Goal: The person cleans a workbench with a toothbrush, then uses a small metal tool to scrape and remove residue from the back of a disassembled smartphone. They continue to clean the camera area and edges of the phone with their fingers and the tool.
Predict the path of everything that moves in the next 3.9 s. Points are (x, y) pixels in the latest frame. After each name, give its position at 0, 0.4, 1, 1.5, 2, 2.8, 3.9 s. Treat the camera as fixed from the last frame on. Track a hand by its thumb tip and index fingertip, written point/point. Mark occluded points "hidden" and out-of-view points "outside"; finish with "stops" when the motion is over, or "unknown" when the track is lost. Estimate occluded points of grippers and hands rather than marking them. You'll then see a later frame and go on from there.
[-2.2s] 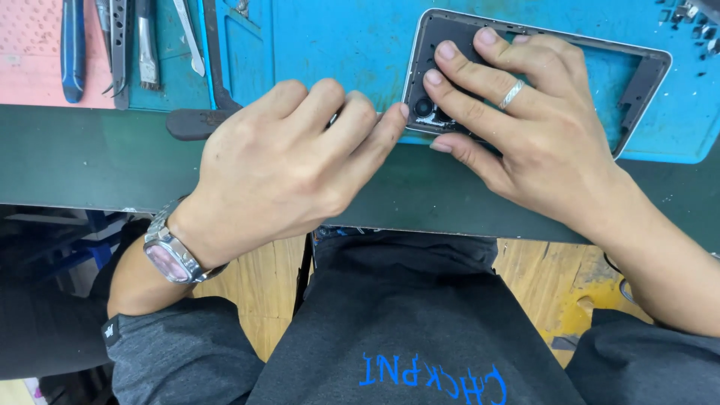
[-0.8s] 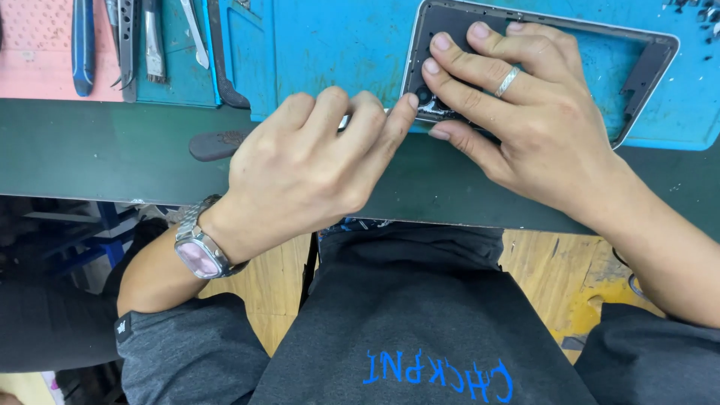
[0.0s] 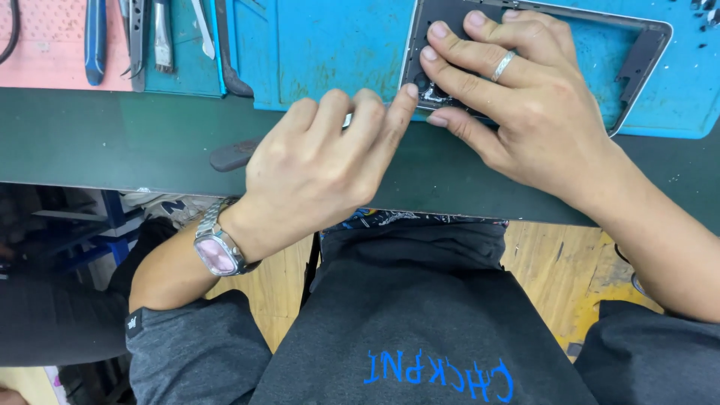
black-handled metal scraper tool: (241, 154) (250, 170) (232, 123) (228, 125) (237, 130) (221, 115) (240, 128)
left hand: (384, 115)/(407, 83) (395, 107)/(413, 78) (388, 114)/(410, 84) (383, 112)/(411, 80) (387, 110)/(417, 78) (375, 104)/(394, 91) (397, 118)/(408, 95)

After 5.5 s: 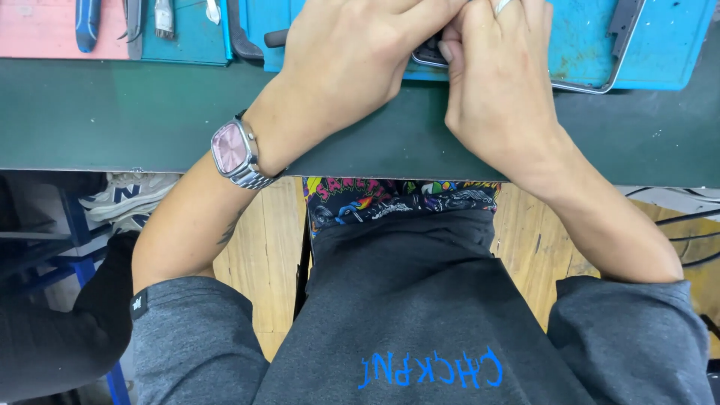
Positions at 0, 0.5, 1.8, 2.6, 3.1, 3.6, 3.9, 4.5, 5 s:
black-handled metal scraper tool: (278, 38) (277, 36) (269, 3) outside outside outside outside (296, 6) (306, 27)
smartphone back frame with camera lenses: (554, 28) (533, 18) (534, 9) (541, 9) (545, 12) (544, 13) (545, 19) (547, 9) (542, 17)
left hand: (398, 14)/(450, 4) (395, 12)/outside (417, 31)/(411, 35) (428, 27)/(429, 21) (454, 29)/(431, 33) (445, 31)/(425, 37) (465, 46)/(449, 41) (453, 35)/(430, 39) (460, 41)/(442, 47)
right hand: (462, 41)/(461, 36) (488, 10)/(490, 26) (467, 64)/(476, 30) (466, 61)/(473, 39) (461, 63)/(471, 41) (468, 61)/(474, 42) (465, 59)/(471, 45) (468, 58)/(473, 44) (470, 53)/(473, 39)

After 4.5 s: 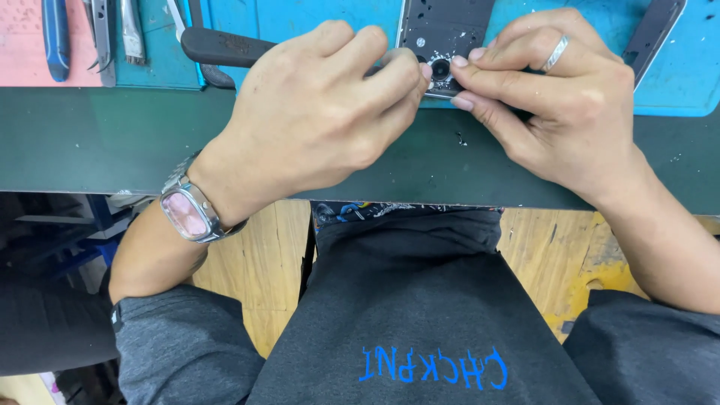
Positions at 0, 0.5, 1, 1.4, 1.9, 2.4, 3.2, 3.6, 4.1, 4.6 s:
black-handled metal scraper tool: (248, 52) (261, 74) (251, 68) (253, 54) (244, 57) (235, 60) (274, 42) (280, 34) (301, 118) (282, 84)
smartphone back frame with camera lenses: (538, 39) (533, 47) (534, 46) (538, 45) (529, 47) (521, 49) (532, 44) (531, 50) (527, 52) (532, 46)
left hand: (425, 76)/(401, 78) (430, 86)/(413, 87) (421, 88)/(414, 75) (431, 87)/(411, 81) unknown

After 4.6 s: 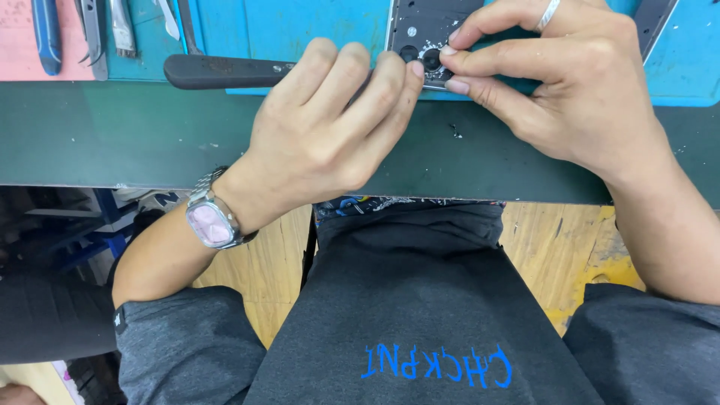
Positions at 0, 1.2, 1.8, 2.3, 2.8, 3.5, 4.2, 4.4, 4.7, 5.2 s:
black-handled metal scraper tool: (264, 73) (287, 78) (267, 69) (283, 68) (211, 78) (253, 114) (282, 123) (268, 141) (277, 147) (275, 157)
smartphone back frame with camera lenses: (526, 32) (522, 37) (537, 33) (529, 31) (531, 41) (537, 45) (526, 47) stops
left hand: (419, 81)/(409, 71) (440, 79)/(434, 61) (423, 76)/(417, 65) (439, 86)/(440, 64) (403, 60)/(355, 80) (386, 79)/(407, 69) (434, 88)/(419, 78) (420, 103)/(422, 77) (421, 86)/(409, 79) (419, 93)/(415, 79)

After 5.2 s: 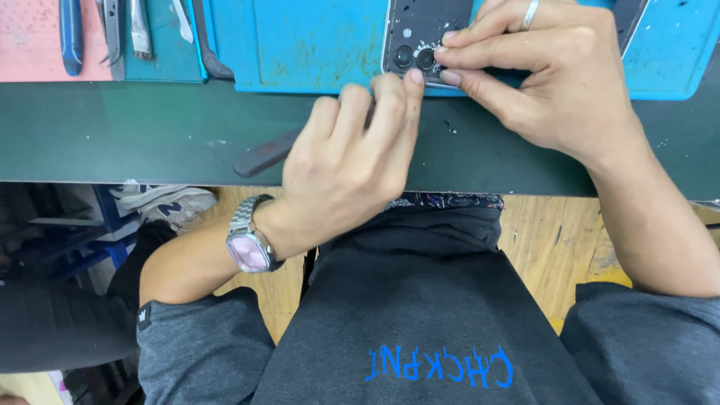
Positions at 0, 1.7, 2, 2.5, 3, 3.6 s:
black-handled metal scraper tool: (279, 149) (267, 92) (267, 92) (163, 58) outside outside
smartphone back frame with camera lenses: (512, 32) (487, 35) (487, 35) (487, 35) (496, 26) (502, 27)
left hand: (415, 84)/(410, 69) (392, 92)/(408, 84) (354, 92)/(389, 87) (341, 38)/(335, 45) (405, 1)/outside outside/(398, 11)

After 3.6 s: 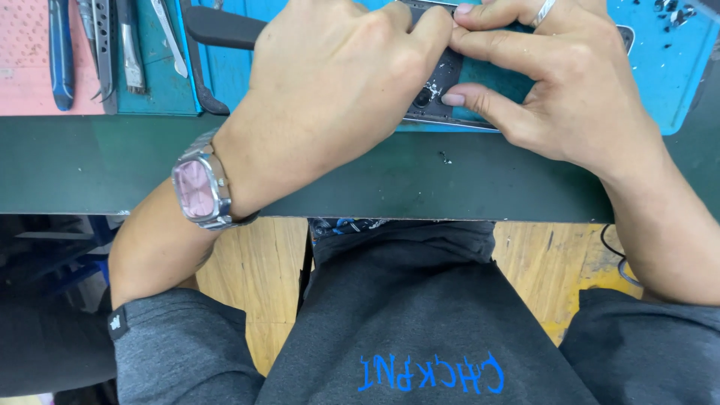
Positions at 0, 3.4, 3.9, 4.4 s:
left hand: (390, 33)/(399, 52) (397, 26)/(431, 29) (389, 40)/(354, 49) (384, 39)/(362, 74)
right hand: (444, 89)/(450, 39) (466, 51)/(488, 69) (430, 103)/(439, 57) (427, 103)/(435, 70)

